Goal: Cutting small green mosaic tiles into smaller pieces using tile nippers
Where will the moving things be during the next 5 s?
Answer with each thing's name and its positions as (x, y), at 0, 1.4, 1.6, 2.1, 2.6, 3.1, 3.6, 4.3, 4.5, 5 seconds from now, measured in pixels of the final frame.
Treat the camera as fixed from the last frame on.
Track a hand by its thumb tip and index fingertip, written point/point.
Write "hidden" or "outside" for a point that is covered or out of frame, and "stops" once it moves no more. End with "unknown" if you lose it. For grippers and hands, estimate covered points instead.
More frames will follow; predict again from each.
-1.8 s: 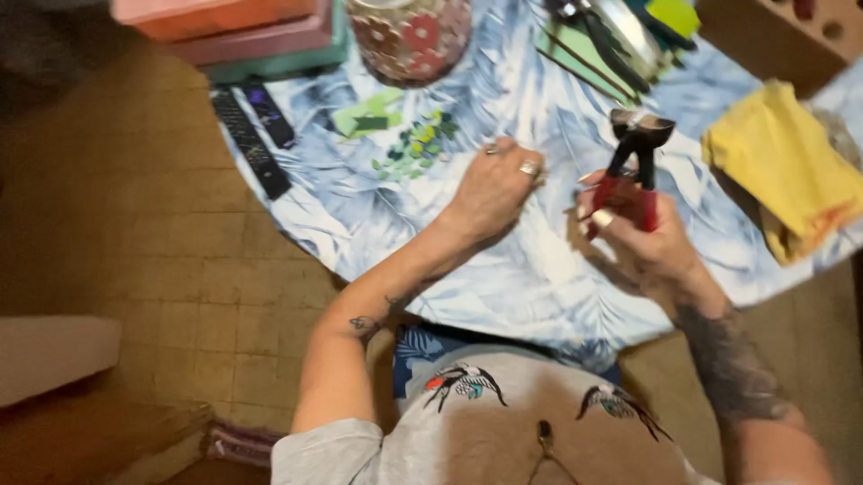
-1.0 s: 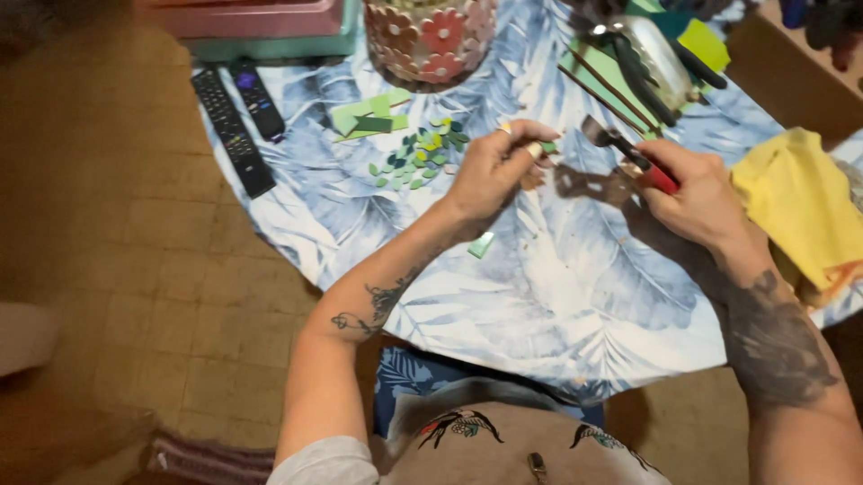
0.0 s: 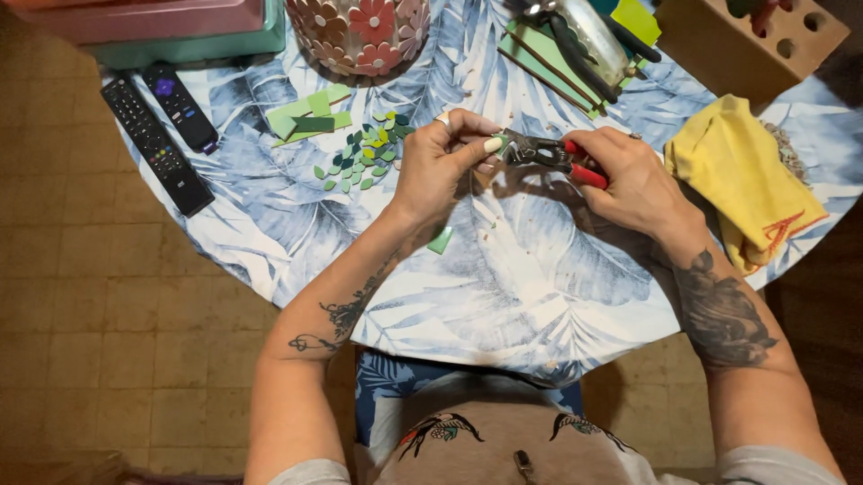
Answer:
small green tile piece: (502, 140) (509, 153) (510, 153) (512, 151) (504, 156) (503, 153) (504, 155) (503, 160) stops
left hand: (496, 141)/(497, 126) (498, 148)/(502, 136) (499, 149)/(503, 137) (499, 156)/(503, 165) (494, 157)/(499, 171) (494, 155)/(496, 167) (494, 155)/(495, 169) (493, 161)/(494, 173) (495, 167)/(492, 174) (498, 168)/(501, 171)
right hand: (583, 180)/(565, 137) (582, 192)/(564, 140) (583, 194)/(567, 145) (582, 192)/(565, 149) (579, 188)/(571, 166) (574, 191)/(562, 148) (576, 192)/(564, 148) (575, 191)/(563, 151) (577, 197)/(561, 150) (585, 198)/(568, 159)

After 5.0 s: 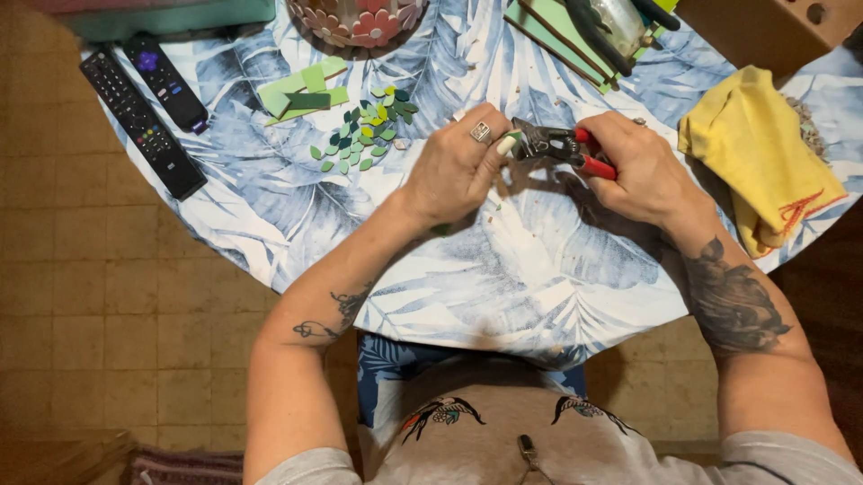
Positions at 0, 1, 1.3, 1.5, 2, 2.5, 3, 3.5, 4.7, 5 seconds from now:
left hand: (505, 144)/(507, 148) (504, 136)/(506, 155) (500, 132)/(504, 151) (500, 134)/(502, 150) (499, 138)/(499, 152) (503, 136)/(501, 155) (498, 137)/(502, 155) (498, 134)/(500, 150) (493, 129)/(499, 146) (493, 126)/(496, 145)

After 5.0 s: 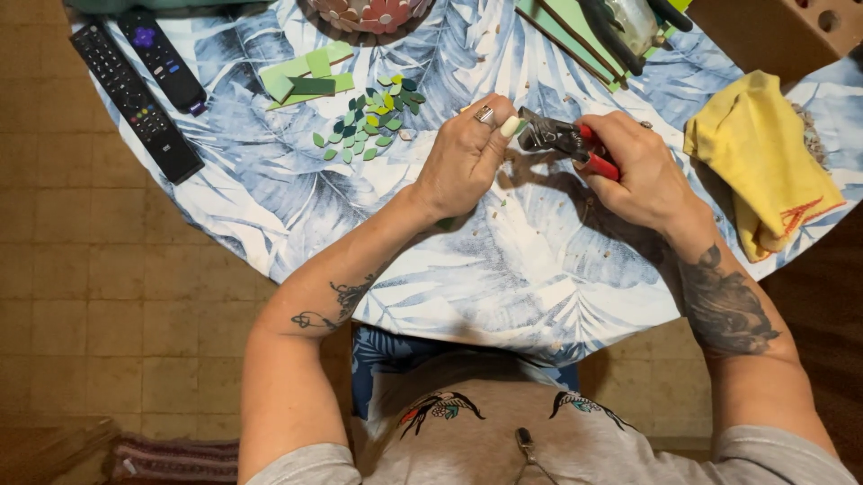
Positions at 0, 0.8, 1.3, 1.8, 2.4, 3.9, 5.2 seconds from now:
red-handled tile nippers: (569, 140) (570, 143) (571, 145) (570, 145) (571, 147) (569, 147) (616, 144)
small green tile piece: (520, 125) (523, 130) (526, 134) (524, 135) (526, 136) (524, 137) (542, 175)
left hand: (508, 119)/(510, 139) (506, 117)/(509, 145) (519, 128)/(510, 148) (517, 126)/(509, 148) (521, 129)/(510, 149) (517, 131)/(511, 147) (545, 158)/(525, 188)
right hand: (593, 174)/(579, 124) (594, 173)/(577, 129) (592, 172)/(581, 124) (593, 175)/(580, 123) (594, 175)/(580, 127) (594, 175)/(576, 127) (571, 175)/(572, 149)

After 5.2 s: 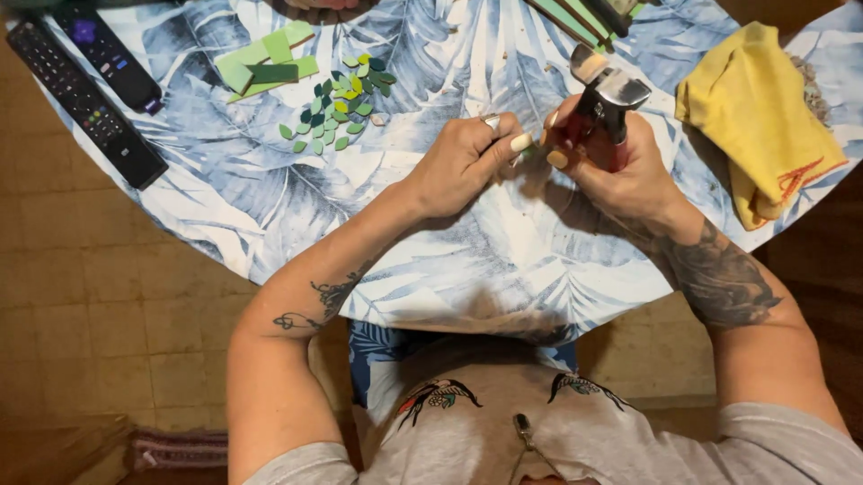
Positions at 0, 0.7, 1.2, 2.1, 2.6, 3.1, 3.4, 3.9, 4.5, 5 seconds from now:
red-handled tile nippers: (600, 117) (571, 133) (567, 108) (552, 121) (553, 123) (553, 123) (554, 127) (555, 128) (556, 126) (553, 119)
small green tile piece: (522, 156) (500, 123) (484, 97) (494, 113) (493, 111) (494, 114) (497, 118) (494, 121) (494, 121) (491, 112)
left hand: (523, 139)/(505, 170) (523, 148)/(526, 164) (480, 86)/(470, 117) (481, 103)/(477, 119) (481, 101)/(480, 125) (485, 104)/(480, 122) (485, 110)/(479, 129) (484, 111)/(481, 133) (485, 113)/(485, 132) (478, 103)/(475, 126)
right hand: (554, 154)/(553, 125) (525, 166)/(532, 142) (587, 137)/(578, 100) (573, 149)/(566, 105) (580, 149)/(568, 113) (577, 152)/(565, 108) (582, 156)/(565, 116) (584, 150)/(574, 132) (589, 147)/(589, 144) (579, 148)/(564, 99)

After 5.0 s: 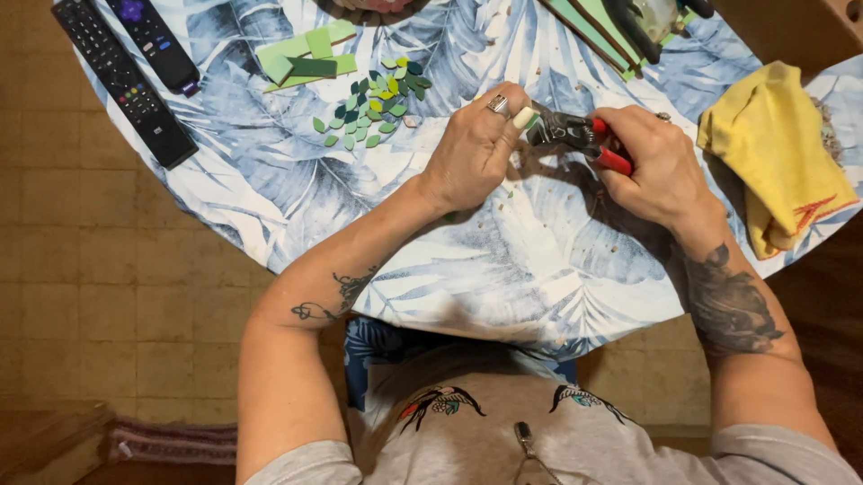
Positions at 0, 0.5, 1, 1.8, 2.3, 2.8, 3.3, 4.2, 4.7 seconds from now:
left hand: (522, 112)/(513, 134) (525, 115)/(516, 134) (522, 116)/(519, 137) (514, 132)/(514, 135) (530, 118)/(523, 136) stops
right hand: (604, 165)/(594, 118) (603, 167)/(592, 122) (604, 165)/(591, 130) (602, 170)/(591, 125) (608, 169)/(595, 128) (605, 170)/(594, 130) (611, 161)/(613, 156) (611, 169)/(598, 135) (611, 166)/(601, 145)

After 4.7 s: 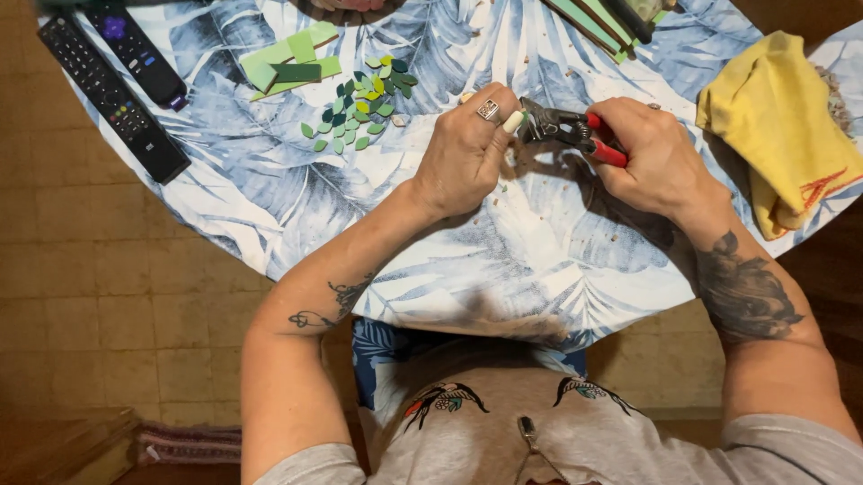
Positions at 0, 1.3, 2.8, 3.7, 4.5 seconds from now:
right hand: (605, 153)/(594, 131) (613, 154)/(598, 110) (604, 153)/(590, 102) stops

